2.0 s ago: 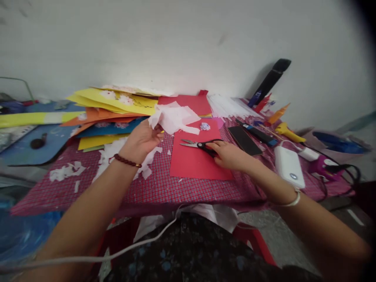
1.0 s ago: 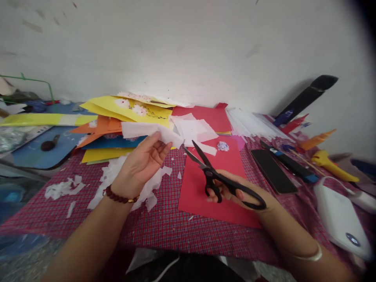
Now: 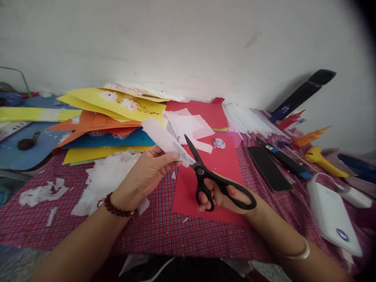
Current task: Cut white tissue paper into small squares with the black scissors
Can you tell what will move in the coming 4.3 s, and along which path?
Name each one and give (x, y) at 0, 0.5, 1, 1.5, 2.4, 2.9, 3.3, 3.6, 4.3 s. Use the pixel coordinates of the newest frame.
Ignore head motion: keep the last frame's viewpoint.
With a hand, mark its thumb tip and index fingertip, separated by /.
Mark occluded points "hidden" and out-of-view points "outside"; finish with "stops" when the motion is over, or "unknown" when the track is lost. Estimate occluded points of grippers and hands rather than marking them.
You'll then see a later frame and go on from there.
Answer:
black scissors: (208, 175) (205, 179) (208, 175) (207, 175) (209, 171) (233, 172) (251, 179) stops
white tissue paper strip: (166, 142) (165, 142) (179, 153) (184, 158) (189, 163) (180, 160) (190, 164) (194, 174) (192, 180)
left hand: (181, 154)/(176, 149) (171, 141)/(171, 149) (188, 155)/(192, 164) (185, 158)/(188, 171) (196, 171)/(195, 176) (192, 169)/(186, 161) (195, 176)/(197, 178) (198, 184)/(199, 179) (204, 186)/(201, 184)
right hand: (230, 188)/(202, 180) (230, 190)/(195, 184) (231, 183)/(207, 192) (231, 185)/(203, 189) (234, 187)/(204, 181) (243, 185)/(234, 168) (221, 167)/(216, 152) (205, 162)/(207, 149) (204, 170)/(207, 169)

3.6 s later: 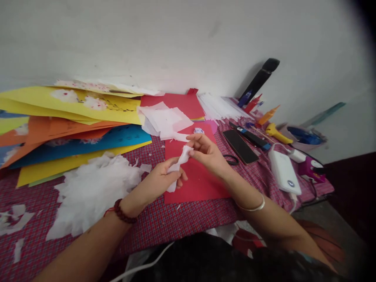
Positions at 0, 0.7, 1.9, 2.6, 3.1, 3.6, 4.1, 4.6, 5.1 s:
black scissors: (226, 159) (226, 159) (226, 159) (213, 164) (216, 162) (151, 263) (113, 251) (128, 215) (125, 226)
white tissue paper strip: (179, 165) (178, 172) (186, 164) (158, 181) (121, 204) (93, 216) (79, 219) (78, 222) (74, 204)
left hand: (184, 173)/(185, 169) (190, 174)/(186, 174) (186, 172)/(184, 154) unknown
right hand: (187, 152)/(187, 140) (187, 160)/(190, 158) (189, 159)/(192, 159) (224, 165)/(218, 158) (226, 171)/(218, 156) (175, 280)/(154, 224) (141, 261)/(132, 215) (143, 213)/(144, 199) (152, 220)/(148, 215)

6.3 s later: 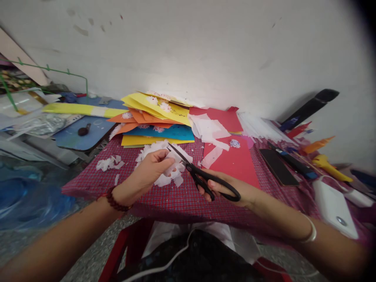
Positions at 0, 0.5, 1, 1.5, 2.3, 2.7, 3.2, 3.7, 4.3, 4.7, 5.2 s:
black scissors: (198, 172) (198, 171) (199, 169) (205, 173) (196, 173) (195, 171) (257, 142) (262, 141) (258, 147) (258, 149) (215, 178)
white tissue paper strip: (173, 160) (172, 156) (173, 160) (170, 150) (170, 162) (163, 153) hidden hidden hidden hidden hidden
white tissue paper strip: (212, 157) (212, 157) (212, 157) (212, 157) (212, 157) (212, 157) (212, 157) (212, 157) (212, 157) (214, 145) (173, 145)
left hand: (179, 160)/(173, 165) (178, 158)/(173, 162) (177, 159)/(172, 158) (172, 156)/(167, 156) (173, 162)/(170, 163) (163, 157)/(162, 157) unknown
right hand: (207, 185)/(198, 185) (207, 181)/(196, 182) (204, 176)/(204, 185) (214, 182)/(201, 186) (205, 182)/(199, 188) (207, 175)/(193, 182) (275, 154)/(240, 151) (273, 148)/(248, 147) (269, 152)/(244, 152) (270, 156)/(242, 153) (221, 195)/(199, 177)

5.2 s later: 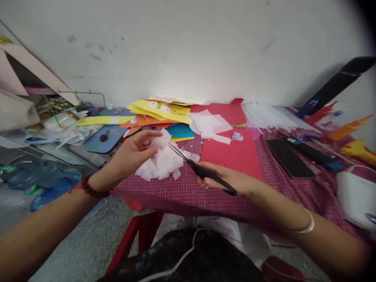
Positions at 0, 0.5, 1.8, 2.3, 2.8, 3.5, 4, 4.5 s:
black scissors: (201, 169) (174, 167) (187, 165) (183, 161) (187, 160) (186, 167) (182, 163) (185, 163)
white tissue paper strip: (160, 141) (151, 151) (156, 145) (160, 149) (157, 148) (157, 146) (160, 147) (160, 148)
left hand: (162, 150)/(162, 139) (150, 156)/(152, 158) (159, 148)/(158, 147) (164, 152)/(163, 151) (161, 150)/(160, 153) (162, 157)/(165, 147) (163, 158)/(168, 147) (162, 153)/(165, 149)
right hand: (202, 183)/(189, 170) (171, 175)/(172, 176) (191, 174)/(186, 175) (186, 167)/(186, 173) (187, 164)/(189, 171) (188, 177)/(182, 169) (182, 170)/(182, 173) (186, 170)/(183, 173)

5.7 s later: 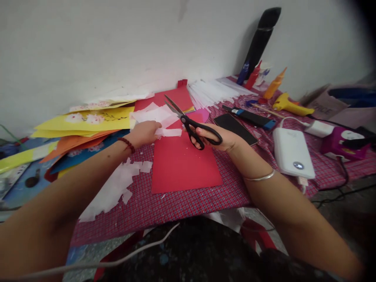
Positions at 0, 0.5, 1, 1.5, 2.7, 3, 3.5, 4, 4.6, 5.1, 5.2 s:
black scissors: (190, 125) (189, 126) (185, 134) (133, 211) (99, 217) (105, 208) (104, 210) (97, 208) (102, 204) (91, 209) (92, 206)
white tissue paper strip: (170, 132) (157, 124) (156, 142) (46, 194) (46, 210) (51, 216) (50, 197) (65, 193) (52, 184) (65, 188) (65, 187)
left hand: (159, 136)/(160, 131) (153, 124)/(148, 128) (146, 144)/(143, 146) (65, 182)/(52, 174) (66, 190)/(57, 188) (68, 197)/(65, 199) (66, 187)/(57, 189) (78, 187)/(72, 188) (61, 185)/(54, 173) (77, 183)/(73, 170) (77, 183)/(73, 170)
right hand: (195, 130)/(189, 133) (193, 131)/(190, 136) (190, 141)/(188, 145) (137, 234)/(135, 222) (79, 242)/(98, 221) (89, 226)/(110, 213) (98, 222)/(113, 221) (82, 224)/(110, 216) (93, 217)/(113, 216) (75, 223)/(103, 215) (80, 217)/(103, 214)

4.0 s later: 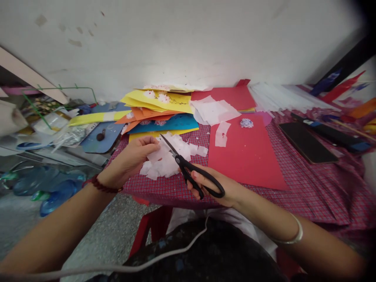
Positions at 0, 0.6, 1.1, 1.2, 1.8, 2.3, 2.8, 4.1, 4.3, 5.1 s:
black scissors: (186, 167) (188, 165) (181, 165) (181, 164) (223, 160) (278, 155) (279, 159) (213, 178) (193, 177) (186, 168)
white tissue paper strip: (159, 147) (154, 137) (160, 143) (159, 142) hidden hidden hidden hidden hidden hidden
white tissue paper strip: (222, 135) (222, 135) (222, 135) (222, 135) (222, 135) (222, 135) hidden hidden (161, 153) (149, 166)
left hand: (163, 147)/(158, 146) (154, 141)/(149, 130) (165, 143)/(160, 132) (164, 143)/(159, 132) (161, 130)/(161, 127) (215, 129)/(215, 130) unknown
right hand: (188, 173)/(186, 178) (192, 172)/(187, 179) (181, 170)/(181, 176) (183, 168)/(180, 175) (240, 164)/(220, 169) (291, 161)/(265, 161) (290, 167)/(268, 171) (223, 196)/(200, 179) (197, 193)/(185, 181) (187, 178)/(184, 176)

